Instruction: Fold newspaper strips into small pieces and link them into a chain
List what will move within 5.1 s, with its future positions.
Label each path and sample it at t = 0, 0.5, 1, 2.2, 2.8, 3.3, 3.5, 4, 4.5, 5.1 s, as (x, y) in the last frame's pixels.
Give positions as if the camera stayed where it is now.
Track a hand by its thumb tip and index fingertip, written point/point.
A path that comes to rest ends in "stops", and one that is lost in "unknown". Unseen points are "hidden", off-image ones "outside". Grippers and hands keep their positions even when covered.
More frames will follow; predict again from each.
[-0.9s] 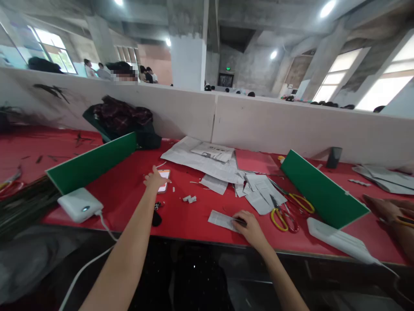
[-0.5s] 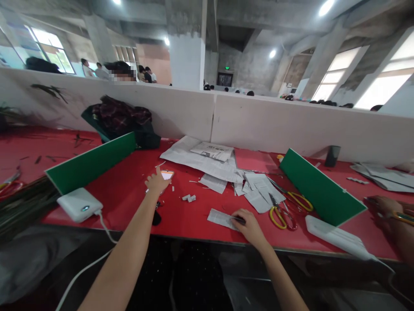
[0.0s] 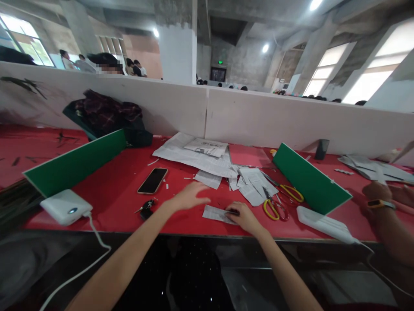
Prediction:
left hand: (208, 197)/(209, 186) (210, 210)/(214, 212) (202, 220)/(211, 218) (208, 221)/(211, 221) (209, 221)/(210, 223) (208, 220)/(210, 221) (207, 222)/(209, 222) (203, 223)/(207, 224) stops
right hand: (226, 213)/(224, 213) (233, 215)/(231, 213) (239, 221)/(230, 215) (241, 221)/(231, 217) (240, 221)/(231, 217) (241, 221)/(231, 217) (240, 222)/(231, 217) (240, 221)/(231, 217) (242, 223)/(231, 217) (237, 220)/(231, 215)

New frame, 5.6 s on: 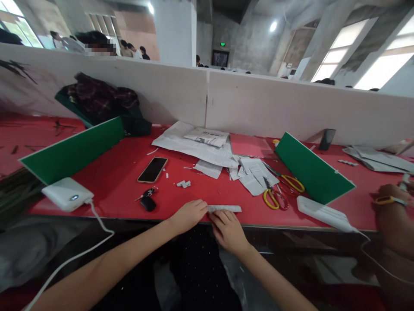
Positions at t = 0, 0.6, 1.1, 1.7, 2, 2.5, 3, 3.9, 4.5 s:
left hand: (204, 214)/(206, 213) (205, 213)/(207, 212) (206, 214)/(206, 214) (207, 213)/(208, 216) (206, 214)/(206, 217) (211, 221)/(208, 219) (214, 221)/(216, 215) (211, 219)/(215, 215) (214, 218)/(220, 211)
right hand: (214, 226)/(208, 214) (216, 229)/(208, 213) (215, 230)/(208, 213) (226, 224)/(217, 215) (236, 209)/(228, 206) (239, 212)/(228, 207) (238, 206)/(230, 204) (238, 212)/(230, 206) (238, 211)/(231, 202)

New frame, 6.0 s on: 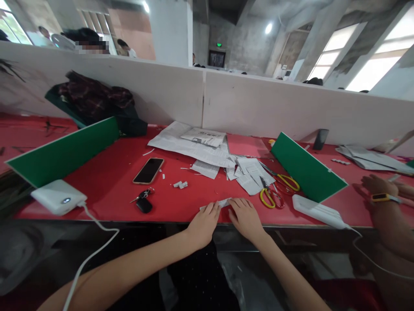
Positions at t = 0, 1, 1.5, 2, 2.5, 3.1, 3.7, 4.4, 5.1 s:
newspaper strip: (219, 204) (215, 205) (219, 208) (220, 205) (229, 205) (218, 206) (214, 210) (215, 205) (217, 209)
left hand: (208, 226)/(221, 207) (207, 210)/(205, 212) (217, 208)/(217, 204) (218, 204)/(218, 208) (214, 195)/(214, 199) (213, 200)/(210, 208) (212, 206)/(211, 211) (210, 199)/(208, 206) (207, 206)/(208, 207)
right hand: (232, 210)/(226, 201) (226, 204)/(225, 200) (227, 207)/(227, 206) (222, 204)/(220, 204) (237, 203)/(235, 205) (229, 203)/(227, 205) (220, 209)/(218, 212) (225, 201)/(223, 201) (231, 206)/(229, 207)

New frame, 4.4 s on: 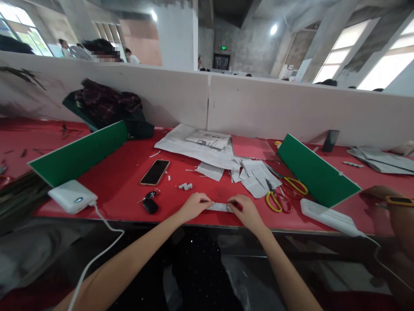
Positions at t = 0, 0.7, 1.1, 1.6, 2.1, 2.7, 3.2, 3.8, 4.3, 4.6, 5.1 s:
newspaper strip: (220, 207) (222, 211) (223, 212) (222, 213) stops
left hand: (215, 201)/(213, 208) (212, 208)/(212, 209) (210, 210)/(210, 212) (204, 216)/(210, 215) (202, 218)/(210, 216) (199, 221)/(210, 217) (197, 222)/(208, 216) (198, 222)/(207, 217) (204, 225)/(207, 222) (208, 229)/(213, 213) (207, 227)/(213, 212)
right hand: (230, 204)/(227, 203) (236, 208)/(234, 210) (239, 212)/(234, 210) (239, 217)/(233, 216) (240, 217)/(231, 215) (242, 220)/(231, 215) (242, 221)/(232, 214) (240, 227)/(232, 215) (234, 230)/(232, 213) (237, 228)/(233, 213) (239, 228)/(233, 212)

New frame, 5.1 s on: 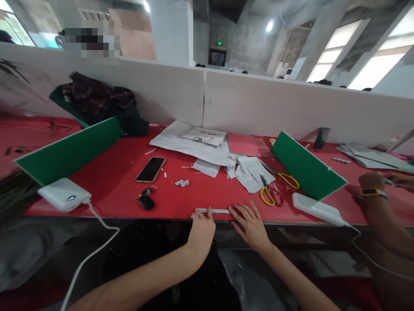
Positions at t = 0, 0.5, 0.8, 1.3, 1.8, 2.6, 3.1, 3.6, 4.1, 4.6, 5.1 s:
newspaper strip: (216, 211) (217, 210) (218, 211) (217, 210) (218, 211) (223, 195) (232, 194) (220, 196) (219, 190) (221, 193) (216, 198)
left hand: (203, 222)/(209, 208) (209, 222)/(212, 209) (211, 222)/(215, 208) (210, 222)/(214, 208) (210, 220)/(213, 207) (221, 193)/(222, 200) (215, 186)/(217, 190) (221, 199)/(218, 205) (221, 190)/(223, 193) (223, 192)/(222, 196) (219, 191)/(220, 195)
right hand: (234, 222)/(229, 207) (235, 221)/(229, 208) (233, 221)/(228, 207) (225, 224)/(222, 209) (238, 215)/(234, 204) (225, 193)/(224, 194) (245, 189)/(244, 190) (222, 197)/(220, 197) (232, 189)/(229, 185) (229, 185)/(231, 184) (221, 203)/(214, 200)

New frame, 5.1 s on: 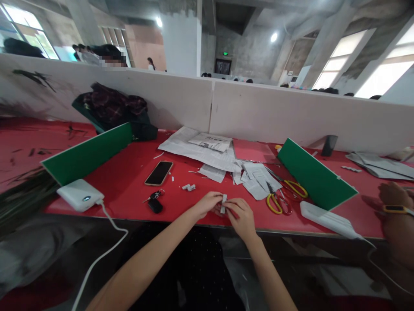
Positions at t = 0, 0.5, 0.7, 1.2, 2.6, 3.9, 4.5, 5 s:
newspaper strip: (224, 204) (225, 205) (225, 211) (226, 210) (229, 203) (231, 205) (230, 208) (232, 205)
left hand: (227, 197)/(227, 200) (231, 200)/(230, 206) (231, 204)/(228, 209) (231, 204)/(227, 211) (230, 205)/(227, 208) (234, 211)/(230, 213) (231, 212)/(228, 217) (232, 209)/(229, 214)
right hand: (229, 208)/(222, 205) (233, 201)/(231, 193) (229, 198)/(227, 200) (228, 195)/(228, 203) (234, 201)/(232, 198) (234, 201)/(233, 191) (235, 202)/(234, 200) (237, 200)/(236, 201)

